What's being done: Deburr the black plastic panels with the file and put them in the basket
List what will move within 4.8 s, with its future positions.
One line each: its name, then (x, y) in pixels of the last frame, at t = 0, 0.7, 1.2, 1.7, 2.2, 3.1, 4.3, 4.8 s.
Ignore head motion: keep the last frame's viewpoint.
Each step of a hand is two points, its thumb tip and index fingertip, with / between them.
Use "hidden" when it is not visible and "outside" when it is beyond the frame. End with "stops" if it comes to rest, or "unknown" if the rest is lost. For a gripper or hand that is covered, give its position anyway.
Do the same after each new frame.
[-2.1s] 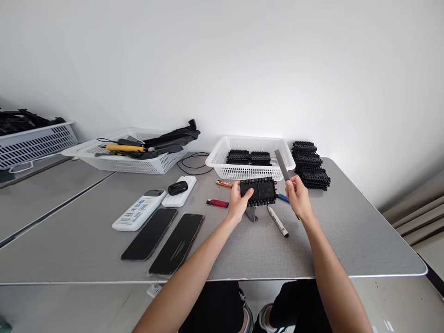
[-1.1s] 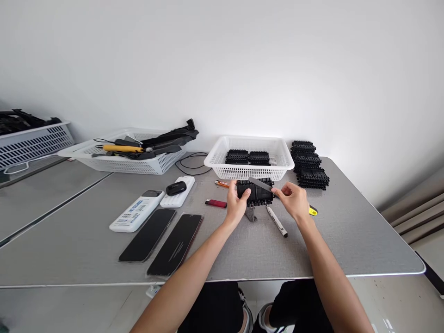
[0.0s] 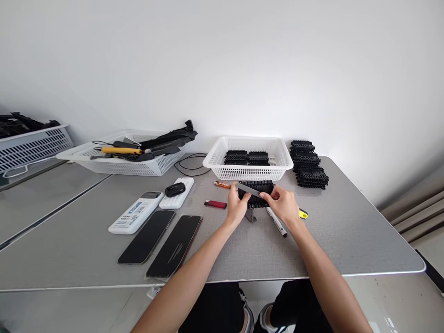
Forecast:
metal file with yellow and black handle: (272, 200) (290, 193) (289, 189) (285, 189) (283, 191) (294, 189) (280, 195) (271, 200)
left hand: (252, 191)/(245, 185) (248, 188)/(241, 184) (248, 189)/(242, 183) (255, 192)/(248, 185) (253, 188)/(247, 183) (259, 193)/(257, 187) (255, 191)/(249, 185) (254, 191)/(247, 183)
right hand: (263, 192)/(275, 202) (279, 185)/(290, 197) (284, 182)/(288, 191) (273, 188)/(276, 186) (273, 188)/(274, 194) (278, 185)/(280, 183) (276, 185)/(276, 198) (264, 193)/(269, 206)

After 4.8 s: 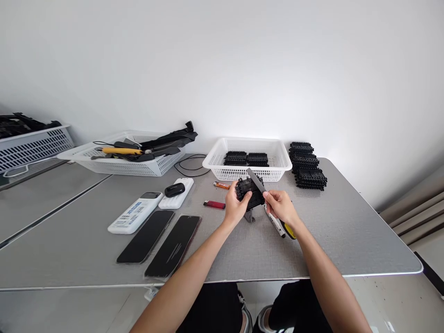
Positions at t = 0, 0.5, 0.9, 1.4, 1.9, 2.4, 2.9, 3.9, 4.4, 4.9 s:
black plastic panel: (250, 192) (250, 192) (249, 191) (253, 192) (262, 186) (255, 187) (255, 183) (256, 185) (255, 184) (251, 186)
metal file with yellow and black handle: (269, 201) (266, 204) (274, 196) (280, 203) (292, 196) (293, 187) (277, 200) (277, 201) (278, 200) (286, 197)
left hand: (252, 191)/(245, 184) (252, 192)/(246, 185) (249, 189)/(241, 183) (251, 192)/(247, 187) (243, 183)/(248, 185) (249, 188)/(246, 183) (249, 192)/(243, 182) (248, 188)/(243, 185) (249, 188)/(243, 186) (246, 186)/(240, 182)
right hand: (263, 193)/(267, 206) (260, 196)/(265, 208) (271, 188)/(271, 202) (267, 192)/(266, 191) (276, 189)/(277, 184) (294, 176)/(284, 189) (265, 193)/(279, 207) (264, 194)/(277, 208) (265, 193)/(277, 208) (271, 191)/(283, 205)

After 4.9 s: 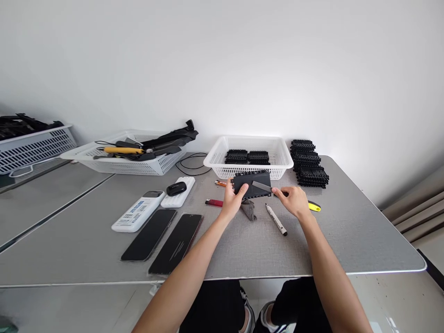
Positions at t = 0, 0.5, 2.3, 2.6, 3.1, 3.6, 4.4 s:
black plastic panel: (252, 184) (249, 185) (261, 183) (262, 185) (253, 194) (250, 195) (249, 195)
right hand: (272, 189)/(284, 202) (275, 189)/(285, 201) (267, 194)/(261, 185) (268, 197)/(260, 184) (273, 188)/(267, 193) (267, 194)/(277, 203) (270, 194)/(282, 203)

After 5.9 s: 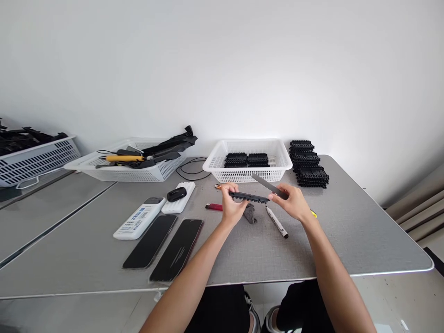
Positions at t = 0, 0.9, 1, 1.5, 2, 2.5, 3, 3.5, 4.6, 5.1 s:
black plastic panel: (250, 197) (257, 204) (257, 204) (255, 202) (264, 187) (251, 190) (254, 193) (254, 194) (251, 193) (250, 192)
metal file with yellow and black handle: (284, 195) (275, 199) (275, 201) (278, 198) (292, 192) (287, 187) (284, 199) (284, 199) (292, 199) (293, 195)
left hand: (248, 197)/(232, 193) (258, 204)/(247, 201) (258, 204)/(247, 201) (250, 203)/(240, 205) (259, 198)/(245, 179) (249, 192)/(242, 185) (249, 195)/(245, 192) (249, 197)/(246, 193) (247, 194)/(241, 192) (247, 194)/(241, 191)
right hand: (269, 196)/(275, 198) (259, 201)/(268, 204) (258, 203)/(267, 205) (267, 196)/(268, 193) (275, 187)/(278, 182) (283, 181)/(284, 196) (267, 195)/(280, 207) (267, 196)/(281, 208) (275, 195)/(291, 208) (277, 192)/(288, 204)

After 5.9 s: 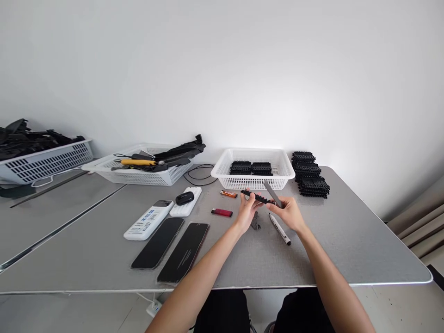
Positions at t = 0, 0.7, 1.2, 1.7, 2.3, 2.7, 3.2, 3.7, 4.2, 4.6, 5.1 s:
black plastic panel: (258, 198) (243, 197) (238, 195) (238, 195) (251, 201) (253, 203) (248, 200) (255, 204) (244, 197) (248, 200) (253, 203)
metal file with yellow and black handle: (280, 204) (280, 207) (283, 217) (287, 219) stops
small grey abrasive cloth: (255, 221) (255, 221) (255, 221) (254, 212) (265, 192) (273, 190) (259, 202) (269, 193) (266, 200) (260, 202) (268, 197)
left hand: (253, 194)/(250, 190) (230, 189)/(241, 183) (224, 187)/(237, 184) (223, 186)/(238, 182) (240, 189)/(255, 187) (242, 190)/(256, 188) (236, 187)/(250, 186) (244, 189)/(259, 189) (231, 186)/(245, 183) (238, 188)/(254, 186) (243, 190)/(257, 186)
right hand: (268, 205)/(269, 209) (275, 204)/(273, 203) (274, 209)/(273, 208) (253, 210)/(250, 210) (266, 196)/(263, 188) (272, 194)/(270, 185) (263, 208)/(254, 197) (270, 199)/(265, 185) (269, 204)/(261, 197) (265, 209)/(255, 197) (268, 200)/(264, 189)

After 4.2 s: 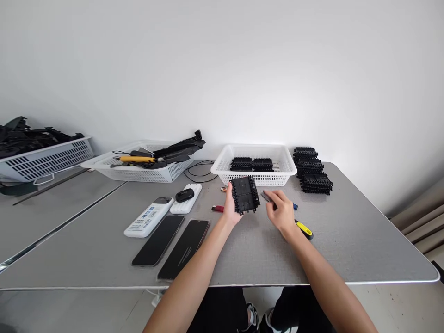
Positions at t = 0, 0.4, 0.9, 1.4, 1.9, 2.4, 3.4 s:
black plastic panel: (245, 194) (249, 196) (254, 199) (259, 203) (261, 203) (254, 200) (251, 197)
small grey abrasive cloth: (267, 197) (261, 199) (269, 194) (265, 191) (268, 193) (259, 203) (256, 205)
left hand: (231, 183)/(246, 180) (238, 184)/(255, 182) (244, 186)/(258, 183) (252, 190)/(263, 186) (253, 191)/(263, 186) (243, 188)/(260, 187) (238, 186)/(255, 188)
right hand: (270, 201)/(263, 193) (266, 206)/(256, 194) (269, 197)/(265, 185) (266, 198)/(259, 187) (270, 197)/(264, 187) (262, 204)/(256, 199) (260, 209)/(255, 200)

